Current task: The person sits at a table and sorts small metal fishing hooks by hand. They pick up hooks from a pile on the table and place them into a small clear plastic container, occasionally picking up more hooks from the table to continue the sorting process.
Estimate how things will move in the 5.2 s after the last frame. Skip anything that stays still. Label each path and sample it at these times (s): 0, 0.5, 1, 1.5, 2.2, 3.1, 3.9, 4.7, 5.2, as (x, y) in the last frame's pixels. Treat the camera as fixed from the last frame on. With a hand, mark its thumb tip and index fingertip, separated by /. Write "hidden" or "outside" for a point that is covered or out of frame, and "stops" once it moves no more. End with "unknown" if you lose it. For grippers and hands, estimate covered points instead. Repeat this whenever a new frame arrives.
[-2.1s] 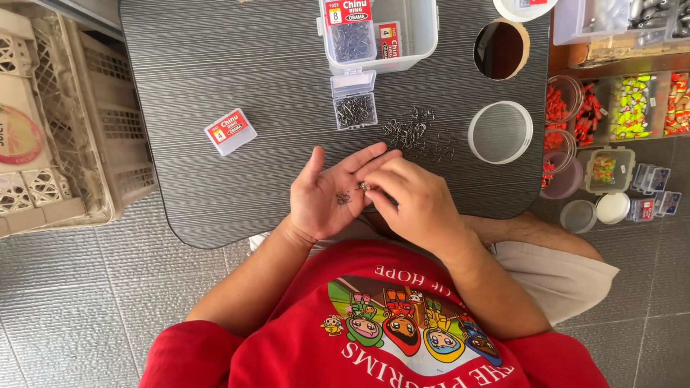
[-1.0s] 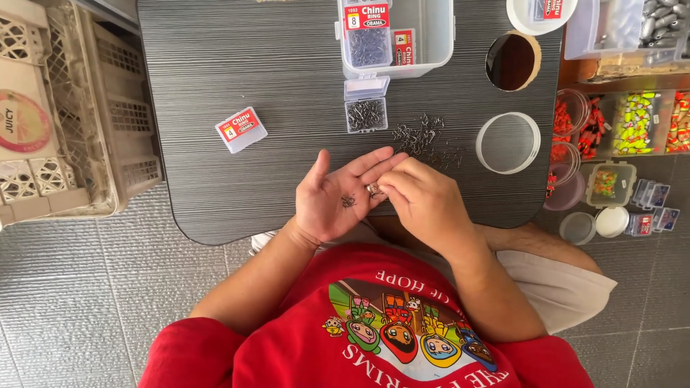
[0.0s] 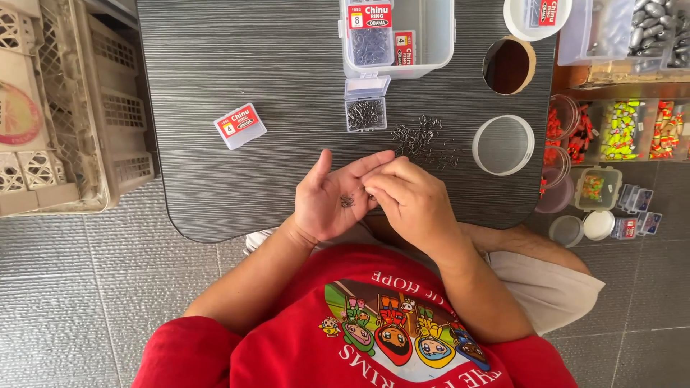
small bunch of dark metal fishing hooks: (346, 200) (345, 200) (344, 199) (344, 198) (347, 200) (345, 201) (351, 207) (328, 206) (328, 205)
left hand: (319, 156)/(386, 157) (315, 145)/(391, 150) (315, 147)/(392, 154) (313, 150)/(384, 150) (315, 153)/(387, 150) (305, 161)/(381, 142) (297, 180)/(381, 135) (265, 181)/(346, 129) (266, 180)/(346, 131)
right hand: (370, 182)/(365, 185) (391, 126)/(382, 122) (438, 144)/(432, 140) (374, 187)/(374, 184) (373, 188)/(378, 190) (372, 186)/(378, 188) (379, 183)/(384, 184) (397, 138)/(393, 137) (366, 182)/(361, 178)

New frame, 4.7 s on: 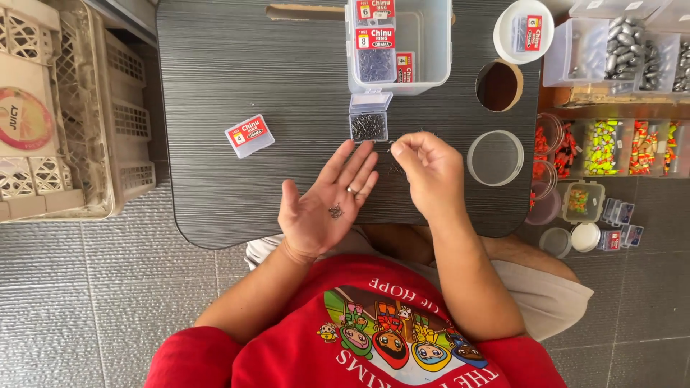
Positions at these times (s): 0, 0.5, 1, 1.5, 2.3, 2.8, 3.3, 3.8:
small bunch of dark metal fishing hooks: (335, 211) (335, 211) (331, 210) (325, 217) (335, 223) (314, 213) (325, 205) (326, 209)
left hand: (277, 186)/(353, 140) (278, 186)/(353, 142) (272, 184)/(344, 139) (261, 188)/(339, 145) (281, 181)/(364, 147) (248, 179)/(323, 140) (267, 170)/(337, 137) (275, 169)/(346, 142)
right hand: (400, 150)/(396, 149) (371, 190)/(367, 186) (382, 176)/(376, 172) (380, 145)/(377, 139) (372, 191)/(359, 192) (431, 122)/(387, 115) (400, 153)/(393, 120) (333, 208)/(331, 204)

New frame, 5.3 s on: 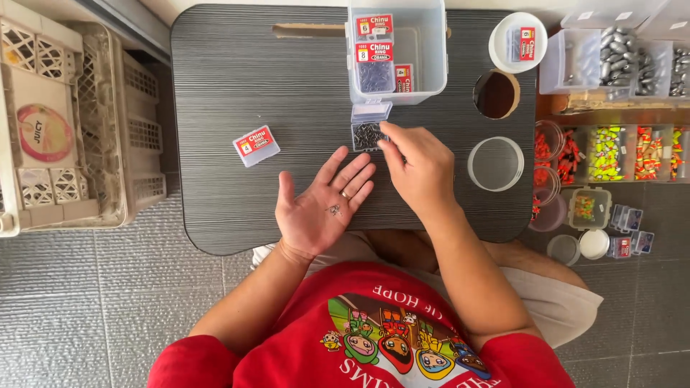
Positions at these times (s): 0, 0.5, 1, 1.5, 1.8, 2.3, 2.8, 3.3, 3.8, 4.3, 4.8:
left hand: (274, 175)/(346, 146) (276, 175)/(346, 148) (277, 176)/(347, 150) (275, 176)/(348, 151) (274, 173)/(349, 148) (279, 176)/(346, 154) (275, 173)/(347, 148) (276, 171)/(351, 148) (282, 169)/(353, 150) (288, 167)/(356, 151) (281, 166)/(355, 149)
right hand: (383, 139)/(382, 123) (335, 211)/(333, 209) (342, 202)/(337, 199) (362, 185)/(353, 183) (386, 161)/(378, 158) (352, 195)/(342, 195) (342, 209)/(337, 207) (392, 147)/(385, 145) (341, 193)/(330, 199) (333, 197)/(338, 198) (384, 128)/(383, 130)

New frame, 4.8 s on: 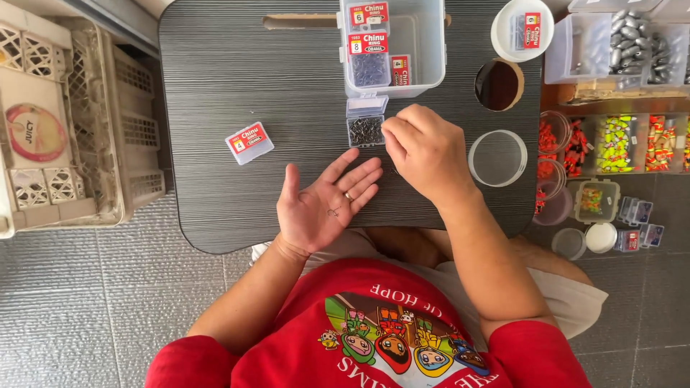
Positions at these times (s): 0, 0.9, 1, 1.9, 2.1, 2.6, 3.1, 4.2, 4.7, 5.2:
tangled bunch of dark metal fishing hooks: hidden hidden hidden hidden hidden hidden hidden (465, 172) (392, 210) (378, 214)
left hand: (280, 166)/(356, 147) (283, 169)/(358, 152) (282, 168)/(357, 150) (282, 167)/(355, 147) (278, 168)/(353, 145) (281, 166)/(357, 145) (287, 161)/(361, 142) (345, 172)/(395, 152) (362, 170)/(415, 157) (336, 173)/(401, 158)
right hand: (385, 126)/(385, 128) (345, 201)/(343, 201) (353, 191)/(349, 191) (339, 210)/(338, 206) (334, 208)/(336, 206) (384, 142)/(382, 137) (447, 158)/(455, 145) (472, 163)/(471, 160) (407, 208)/(401, 197) (399, 211)/(390, 204)

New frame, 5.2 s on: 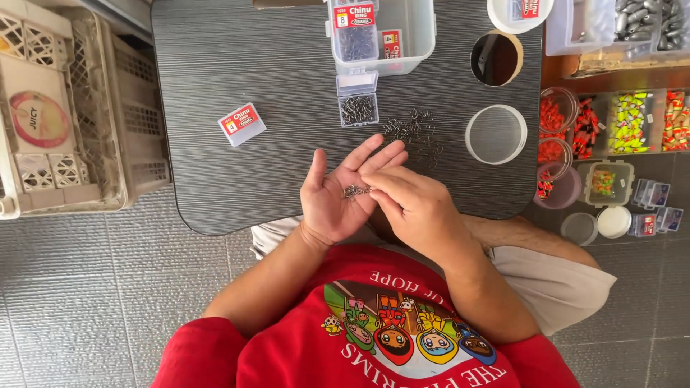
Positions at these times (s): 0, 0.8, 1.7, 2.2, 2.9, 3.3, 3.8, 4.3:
tangled bunch of dark metal fishing hooks: (354, 192) (348, 200) (339, 196) hidden hidden hidden (340, 202) (341, 201)
left hand: (313, 153)/(379, 135) (335, 158)/(385, 157) (278, 156)/(364, 131) (290, 154)/(368, 139) (314, 152)/(387, 158) (309, 146)/(392, 158) (286, 150)/(379, 146) (287, 154)/(375, 145)
right hand: (373, 188)/(362, 180) (382, 174)/(365, 173) (360, 203)/(346, 198) (327, 214)/(333, 209) (326, 221)/(339, 217) (332, 216)/(323, 211) (378, 179)/(369, 174) (374, 173)/(370, 177)

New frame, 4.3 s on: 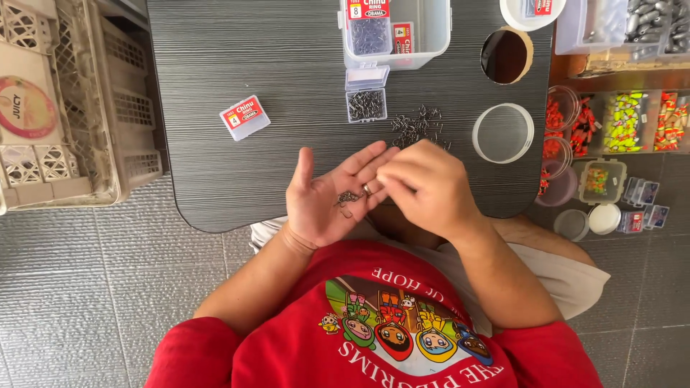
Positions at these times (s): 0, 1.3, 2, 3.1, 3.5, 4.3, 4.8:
tangled bunch of dark metal fishing hooks: (347, 200) (329, 184) stops
left hand: (293, 150)/(383, 143) (269, 149)/(351, 124) (266, 148)/(348, 122) (271, 151)/(355, 130) (274, 149)/(358, 130) (264, 150)/(352, 128) (265, 148)/(355, 127)
right hand: (384, 172)/(380, 177) (334, 196)/(333, 192) (392, 125)/(384, 139) (342, 173)/(335, 174) (347, 176)/(338, 173) (376, 145)/(368, 145) (380, 108)/(379, 98)

